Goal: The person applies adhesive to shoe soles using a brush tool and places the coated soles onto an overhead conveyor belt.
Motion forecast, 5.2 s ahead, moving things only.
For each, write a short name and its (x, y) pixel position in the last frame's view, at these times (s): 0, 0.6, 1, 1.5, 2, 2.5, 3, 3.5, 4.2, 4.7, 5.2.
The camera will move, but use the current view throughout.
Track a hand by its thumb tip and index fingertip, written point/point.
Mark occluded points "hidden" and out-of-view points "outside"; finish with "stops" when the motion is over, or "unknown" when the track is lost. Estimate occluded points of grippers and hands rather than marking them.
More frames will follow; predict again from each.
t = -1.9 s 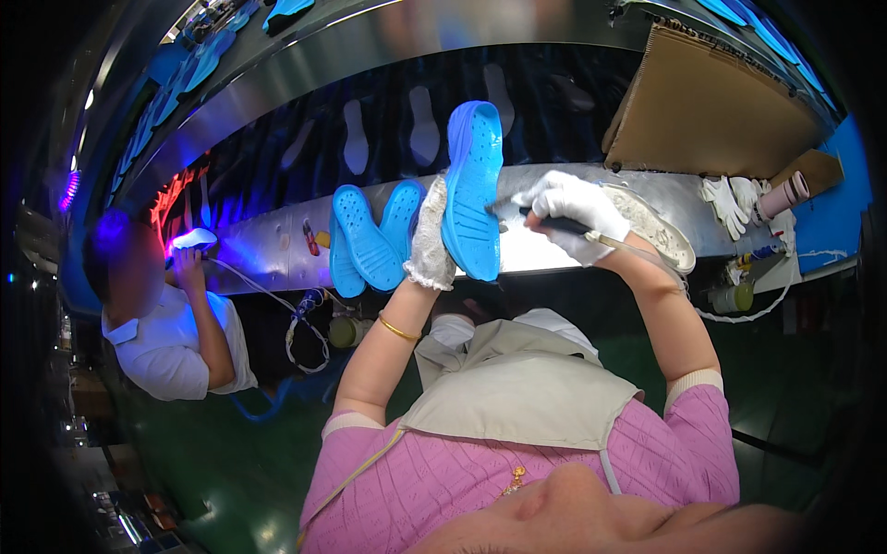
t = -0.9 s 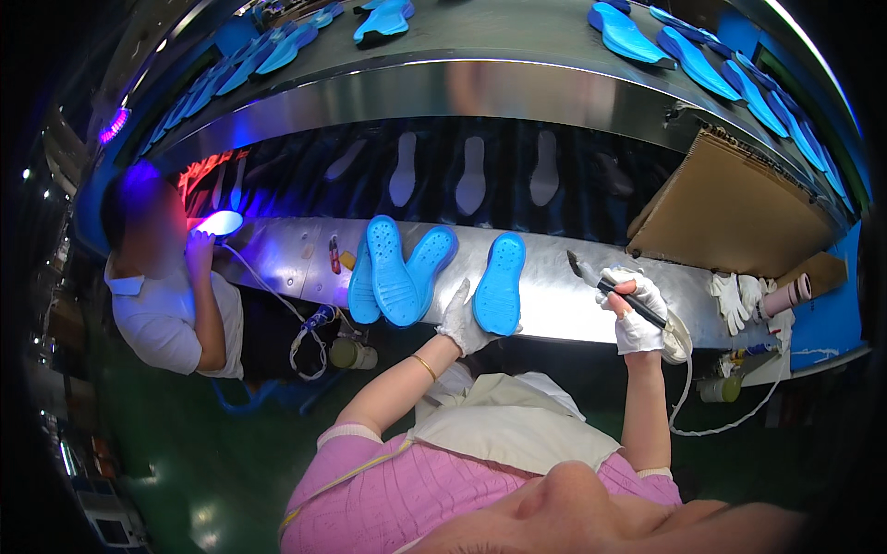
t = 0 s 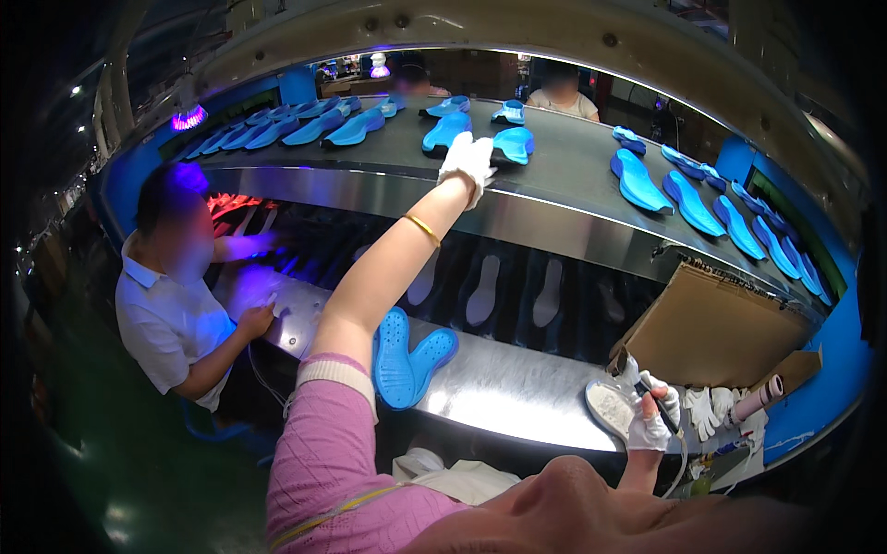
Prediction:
black-handled adhesive brush: (654, 397) (625, 378) (614, 378) (615, 381) (630, 390) (629, 400) (613, 398) (604, 404) (602, 410) (612, 411) (633, 412)
blue shoe sole: (446, 132) (453, 148) (449, 151) (457, 149) (464, 121) (426, 126) (395, 133) stops
blue shoe sole: (395, 359) (395, 359) (395, 359) (395, 359) (395, 359) (395, 359) (395, 359) (395, 359) (398, 359) (415, 348) (593, 161)
left hand: (493, 156)/(482, 140) (435, 178)/(443, 171) (415, 219)/(425, 210) (430, 208)/(437, 199) (506, 137)/(517, 125) (522, 145)/(522, 127) (451, 203)/(462, 189) (390, 393)/(386, 419) (402, 394)/(381, 405) (394, 363)/(397, 356) (528, 166)/(548, 194)
right hand: (645, 398)/(656, 393) (623, 385)/(631, 379) (609, 384)/(620, 377) (610, 386)/(620, 379) (621, 396)/(632, 391) (625, 405)/(634, 399) (609, 402)/(615, 397) (596, 409)/(605, 402) (592, 415)/(601, 407) (604, 418)/(613, 412) (628, 415)/(637, 409)

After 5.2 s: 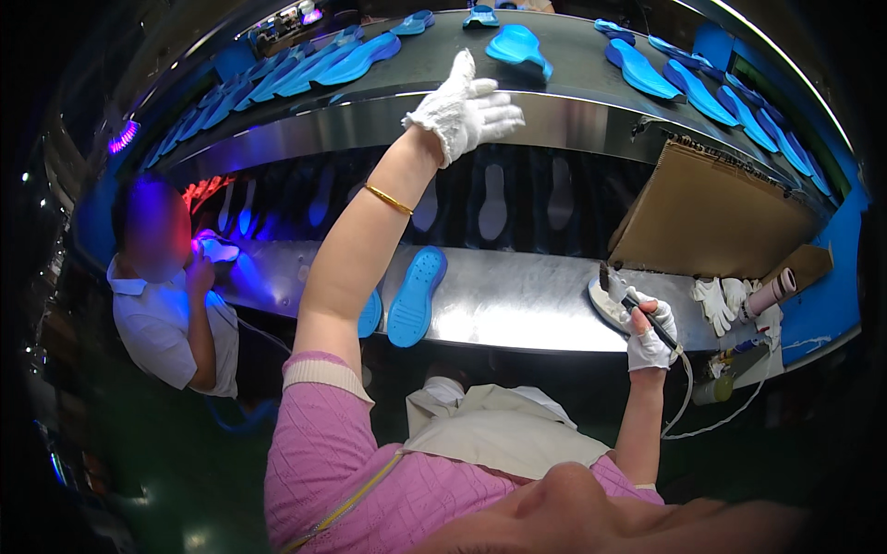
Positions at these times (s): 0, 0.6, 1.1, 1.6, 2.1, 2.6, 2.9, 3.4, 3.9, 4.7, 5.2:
black-handled adhesive brush: (640, 309) (611, 302) (618, 301) (627, 311) (598, 300) (622, 299) (610, 285) (612, 275) (621, 286) (603, 303) (608, 304)
blue shoe sole: (358, 61) (358, 61) (358, 61) (358, 61) (358, 61) (358, 61) (358, 61) (380, 49) (316, 62) (307, 72) (307, 72)
blue shoe sole: (416, 296) (416, 296) (425, 218) (456, 52) stops
blue shoe sole: (370, 307) (370, 307) (370, 307) (370, 307) (370, 307) (435, 285) (433, 290) (433, 290) (433, 290) (430, 283) (331, 155)
left hand: (470, 59)/(502, 85) (409, 342)/(405, 382) (386, 278)/(392, 276) (401, 161)/(419, 177) (356, 334)/(374, 339) (433, 324)/(435, 337) (364, 119)/(348, 87) (394, 67)/(360, 60) (313, 82)/(295, 65) (423, 319)/(429, 323) (300, 225)/(313, 218)
right hand: (635, 312)/(644, 305) (605, 307)/(613, 300) (613, 305)/(621, 298) (623, 314)/(630, 308) (593, 304)/(598, 296) (614, 303)/(623, 293) (603, 289)/(615, 281) (604, 277)/(614, 271) (614, 289)/(621, 283) (596, 310)/(605, 299) (603, 309)/(610, 301)

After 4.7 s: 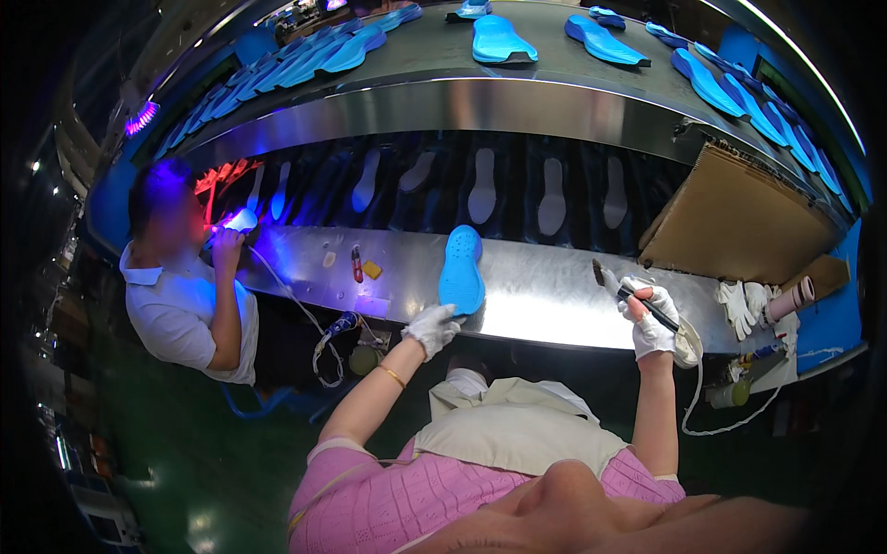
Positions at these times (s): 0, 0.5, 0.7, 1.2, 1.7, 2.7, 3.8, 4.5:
black-handled adhesive brush: (636, 298) (641, 299) (646, 302) (644, 297) (635, 317) (661, 298) hidden hidden
blue shoe sole: (462, 271) (376, 136) (380, 48) (411, 38) (411, 38) (411, 38) hidden hidden
left hand: (453, 308)/(458, 312) (342, 207)/(356, 200) (353, 73)/(362, 75) (365, 497)/(425, 496) (351, 550)/(376, 540) (470, 343)/(471, 334) (566, 356)/(580, 305) (600, 343)/(619, 298)
right hand: (630, 304)/(638, 294) (636, 304)/(643, 296) (639, 307)/(646, 300) (640, 300)/(646, 294) (628, 322)/(636, 315) (659, 297)/(661, 293) (751, 298)/(753, 300) (629, 463)/(638, 467)

